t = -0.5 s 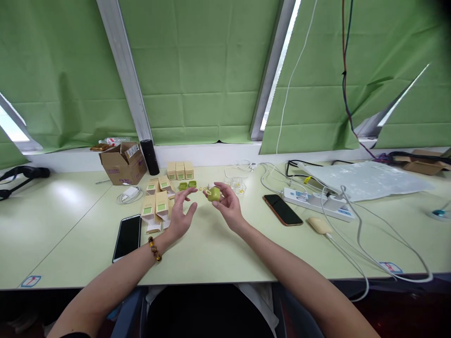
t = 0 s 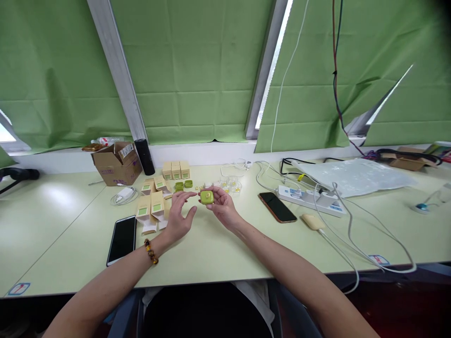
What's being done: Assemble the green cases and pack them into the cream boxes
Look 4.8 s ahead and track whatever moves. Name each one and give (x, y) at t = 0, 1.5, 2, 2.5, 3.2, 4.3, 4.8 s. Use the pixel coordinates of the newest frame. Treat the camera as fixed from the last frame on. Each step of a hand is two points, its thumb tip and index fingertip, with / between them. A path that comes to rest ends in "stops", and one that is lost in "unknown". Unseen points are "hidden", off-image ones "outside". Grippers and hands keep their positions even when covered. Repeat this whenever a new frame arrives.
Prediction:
green case shell: (206, 197) (190, 200) (188, 199) (189, 199) (189, 199) (193, 202) (194, 204)
white earbud case: hidden (215, 188) (214, 184) (206, 198) (212, 189) (201, 201) (202, 203)
left hand: (194, 206)/(197, 195) (196, 207)/(187, 194) (195, 206)/(185, 194) (195, 206)/(185, 194) (195, 205)/(185, 194) (198, 209)/(191, 195) (196, 209)/(196, 196)
right hand: (205, 207)/(207, 191) (219, 192)/(217, 187) (217, 186)/(215, 180) (205, 201)/(207, 194) (215, 192)/(212, 188) (200, 201)/(199, 200) (199, 201)/(198, 204)

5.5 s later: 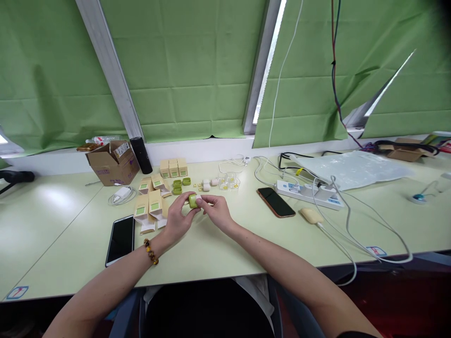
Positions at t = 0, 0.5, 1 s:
left hand: (198, 207)/(196, 193) (190, 197)/(190, 190) (194, 200)/(200, 199)

